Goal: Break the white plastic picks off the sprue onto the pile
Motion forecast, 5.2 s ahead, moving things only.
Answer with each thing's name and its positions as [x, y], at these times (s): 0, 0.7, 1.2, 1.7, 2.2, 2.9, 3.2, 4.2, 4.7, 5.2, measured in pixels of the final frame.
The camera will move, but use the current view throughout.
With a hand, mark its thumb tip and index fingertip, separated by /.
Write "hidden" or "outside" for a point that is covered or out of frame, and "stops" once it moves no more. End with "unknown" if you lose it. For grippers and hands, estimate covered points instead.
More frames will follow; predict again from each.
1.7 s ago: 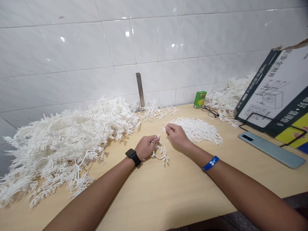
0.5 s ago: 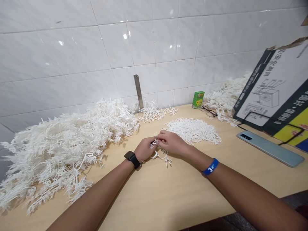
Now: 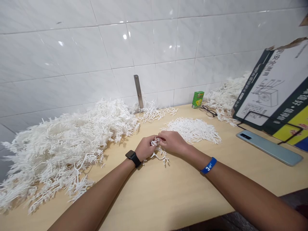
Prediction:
left hand: [157, 143]/[163, 140] [155, 141]/[157, 139] [156, 139]/[156, 138] [157, 138]/[157, 138] [158, 138]/[159, 139] [159, 138]/[161, 140] [159, 138]/[160, 143] stops
right hand: [161, 140]/[161, 142] [161, 140]/[164, 143] [159, 138]/[160, 141] [161, 136]/[161, 140] [161, 138]/[162, 142] [162, 139]/[165, 142] [162, 138]/[165, 141] [162, 134]/[165, 139] [163, 134]/[166, 138] [162, 136]/[166, 140]

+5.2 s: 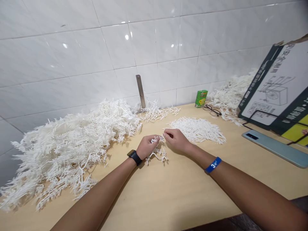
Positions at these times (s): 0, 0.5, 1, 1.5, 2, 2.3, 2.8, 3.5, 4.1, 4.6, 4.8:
white branching plastic sprue: [157, 150] [158, 149] [158, 149] [157, 148] [159, 149] [160, 149] [154, 144] [158, 146] stops
left hand: [162, 138]/[162, 143] [159, 139]/[161, 143] [159, 139]/[160, 143] [159, 140]/[158, 144] [158, 140]/[156, 145] [160, 140]/[156, 146] [154, 132]/[152, 141] [159, 137]/[162, 138] [159, 137]/[159, 137] [162, 139]/[160, 140] [161, 139]/[159, 139]
right hand: [164, 136]/[169, 140] [162, 138]/[162, 140] [161, 137]/[160, 140] [161, 138]/[160, 141] [162, 138]/[161, 141] [163, 137]/[162, 140] [173, 127]/[171, 128] [161, 137]/[162, 142] [162, 138]/[165, 143] [163, 139]/[168, 144] [162, 139]/[168, 144]

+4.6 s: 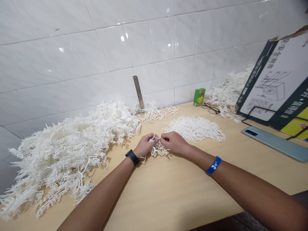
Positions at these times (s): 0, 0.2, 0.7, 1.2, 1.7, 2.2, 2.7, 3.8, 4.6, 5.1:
left hand: [161, 139]/[159, 140] [160, 140]/[159, 140] [160, 139]/[159, 140] [159, 141]/[157, 144] [159, 143]/[156, 145] [159, 142]/[156, 145] [156, 143]/[153, 144] [159, 137]/[164, 134] [155, 134]/[157, 138] [155, 135]/[158, 134]
right hand: [163, 140]/[168, 144] [161, 140]/[168, 144] [164, 140]/[169, 143] [163, 145]/[168, 147] [159, 141]/[165, 145] [162, 144]/[163, 146] [162, 144]/[164, 146] [159, 140]/[161, 145] [161, 143]/[166, 145] [167, 125]/[172, 132]

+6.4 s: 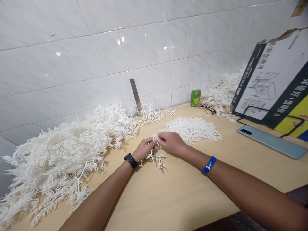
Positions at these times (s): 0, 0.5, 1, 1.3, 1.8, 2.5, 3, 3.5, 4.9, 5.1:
left hand: [159, 141]/[155, 147] [159, 140]/[156, 146] [159, 141]/[159, 145] [158, 139]/[160, 141] [158, 142]/[159, 146] [157, 143]/[154, 148] [158, 144]/[154, 149] [157, 138]/[154, 149] [156, 138]/[162, 135] [157, 139]/[163, 136]
right hand: [161, 139]/[164, 143] [161, 139]/[162, 142] [170, 127]/[174, 133] [162, 132]/[164, 138] [160, 140]/[165, 143] [161, 144]/[166, 147] [162, 145]/[167, 147] [166, 130]/[171, 136] [156, 142]/[155, 141] [157, 142]/[156, 143]

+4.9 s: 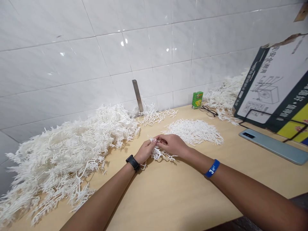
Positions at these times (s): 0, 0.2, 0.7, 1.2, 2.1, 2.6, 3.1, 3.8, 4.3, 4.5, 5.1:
white branching plastic sprue: [158, 153] [158, 154] [158, 154] [159, 155] [157, 154] [150, 151] [146, 143] [143, 143] [152, 144] [152, 147] [155, 150]
left hand: [158, 139]/[163, 137] [159, 140]/[164, 137] [158, 139]/[164, 135] [157, 139]/[165, 140] [154, 137]/[161, 136] [148, 133]/[155, 134] [139, 131]/[149, 133] [138, 131]/[148, 133] [144, 131]/[154, 132] [143, 130]/[153, 129] [148, 132]/[159, 130]
right hand: [157, 144]/[157, 142] [158, 143]/[157, 144] [157, 143]/[157, 140] [158, 143]/[157, 141] [155, 146]/[158, 151] [157, 154]/[158, 159] [172, 130]/[166, 125] [160, 135]/[160, 134] [162, 130]/[158, 138] [156, 142]/[158, 150] [157, 138]/[157, 146]

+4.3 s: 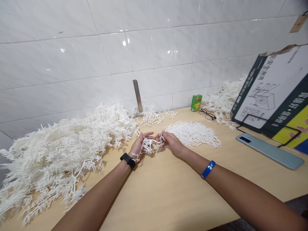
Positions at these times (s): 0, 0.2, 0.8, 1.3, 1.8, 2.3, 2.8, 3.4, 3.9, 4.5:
white branching plastic sprue: [150, 145] [150, 147] [154, 151] [158, 153] [154, 150] [153, 151] [154, 152] stops
left hand: [143, 131]/[153, 133] [142, 131]/[152, 130] [147, 133]/[158, 131] [160, 144]/[162, 139] [156, 143]/[156, 140] [156, 141]/[154, 144] [159, 145]/[158, 144] [155, 142]/[153, 145] [156, 139]/[154, 142] [158, 142]/[157, 142]
right hand: [161, 131]/[157, 139] [155, 143]/[157, 151] [156, 139]/[155, 147] [156, 142]/[158, 148] [159, 139]/[162, 148] [159, 140]/[159, 146] [161, 138]/[163, 145] [159, 138]/[162, 145] [158, 142]/[162, 146] [157, 141]/[163, 147]

